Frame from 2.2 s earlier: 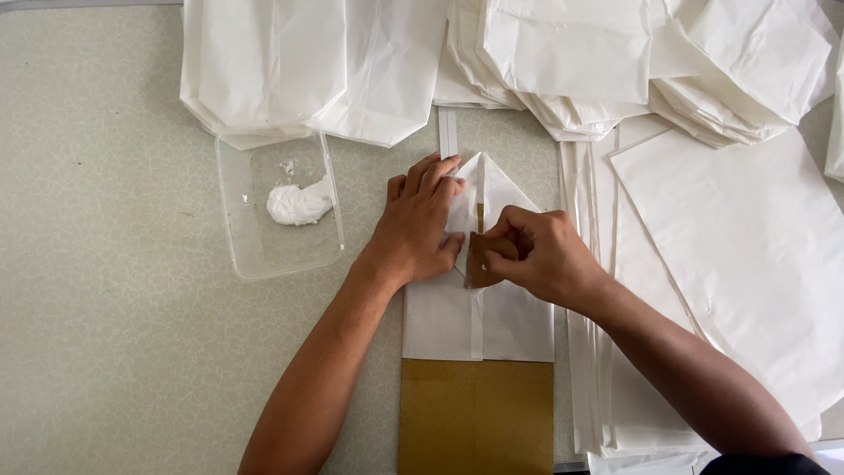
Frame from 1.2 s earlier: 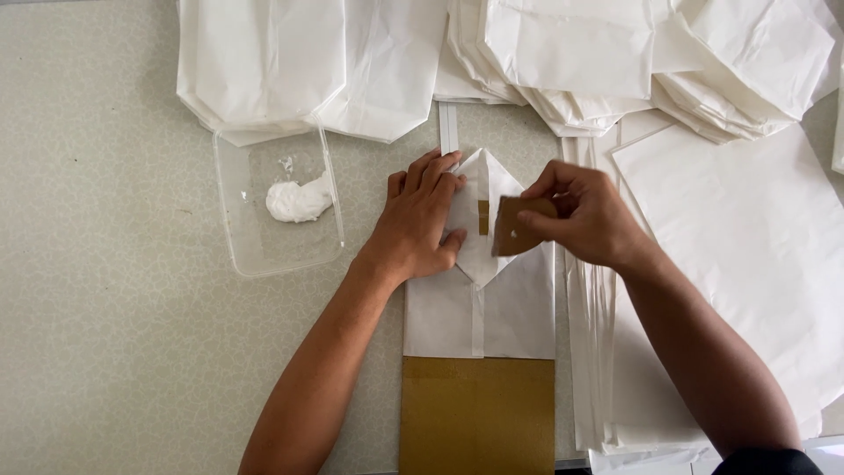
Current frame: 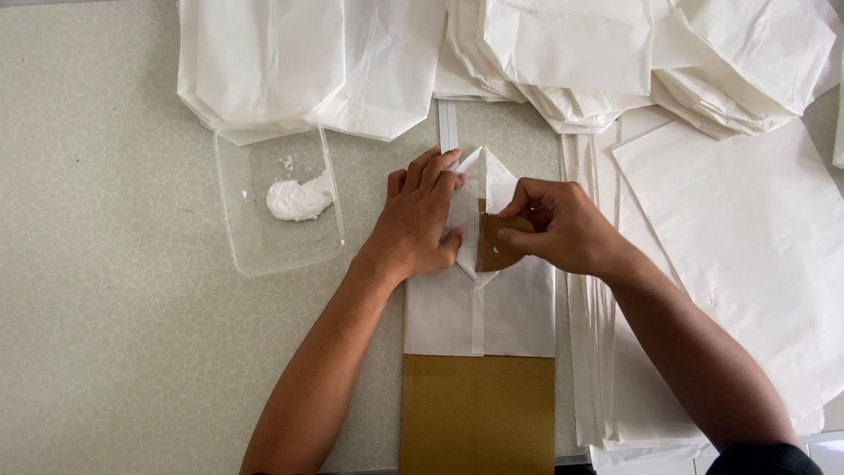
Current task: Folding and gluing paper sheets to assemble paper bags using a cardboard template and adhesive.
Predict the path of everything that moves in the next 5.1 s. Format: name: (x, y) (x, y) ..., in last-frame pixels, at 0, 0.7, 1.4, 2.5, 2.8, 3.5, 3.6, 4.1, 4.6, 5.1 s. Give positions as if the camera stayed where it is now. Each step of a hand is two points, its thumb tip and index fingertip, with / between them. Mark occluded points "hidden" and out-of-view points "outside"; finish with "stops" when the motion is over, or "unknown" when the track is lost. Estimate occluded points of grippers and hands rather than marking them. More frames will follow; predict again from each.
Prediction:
brown cardboard glue spreader: (498, 243) (501, 258) (352, 191) (298, 140) stops
left hand: (457, 236)/(460, 190) (458, 236)/(461, 191) (456, 230)/(457, 207) (459, 237)/(468, 175) (460, 272)/(464, 224) (463, 252)/(456, 252) (464, 257)/(455, 256) (459, 205)/(457, 165) (458, 201)/(459, 192) (455, 195)/(460, 195)
right hand: (506, 236)/(509, 221) (501, 254)/(510, 240) (374, 194)/(363, 159) (482, 239)/(498, 220) (504, 273)/(507, 253) (510, 258)/(510, 253) (512, 259)/(510, 252) (507, 200)/(509, 155) (505, 198)/(503, 187) (502, 204)/(497, 190)

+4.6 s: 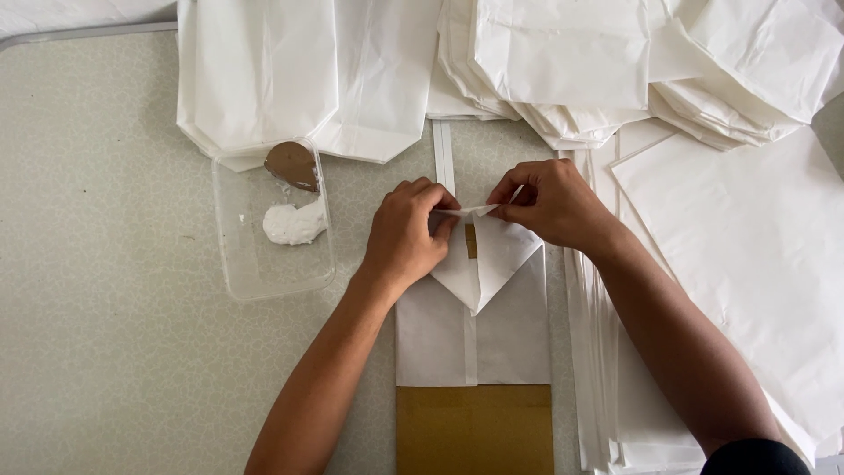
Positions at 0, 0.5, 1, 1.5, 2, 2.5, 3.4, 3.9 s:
left hand: (453, 221)/(454, 212) (450, 216)/(454, 216) (461, 214)/(463, 213) (451, 245)/(459, 251) (447, 252)/(462, 250) (453, 251)/(471, 251) (454, 249)/(470, 252) (450, 248)/(462, 254)
right hand: (500, 218)/(498, 206) (497, 224)/(491, 210) (492, 215)/(490, 208) (499, 234)/(488, 233) (500, 256)/(490, 244) (488, 260)/(487, 250) (491, 243)/(498, 226) (530, 228)/(524, 227)

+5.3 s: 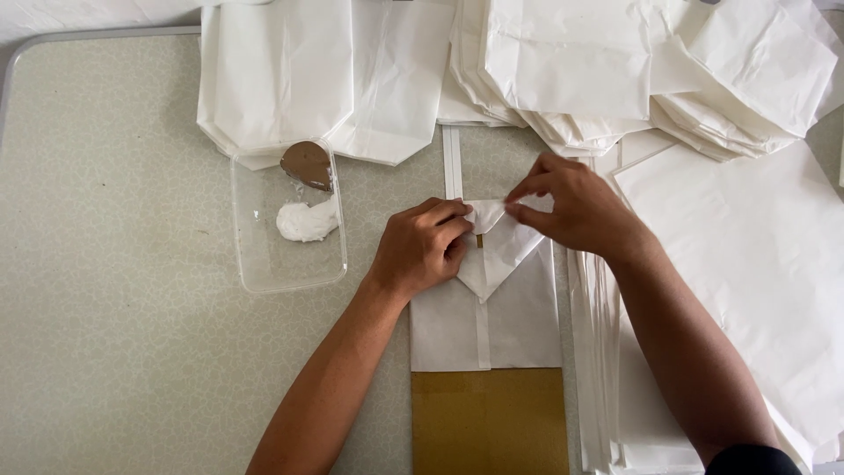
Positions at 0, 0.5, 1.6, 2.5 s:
left hand: (457, 230)/(467, 233) (452, 236)/(467, 235) (468, 274)/(453, 251) (473, 270)/(464, 269)
right hand: (514, 212)/(514, 203) (509, 225)/(513, 224) (503, 264)/(511, 254) (500, 259)/(496, 231)

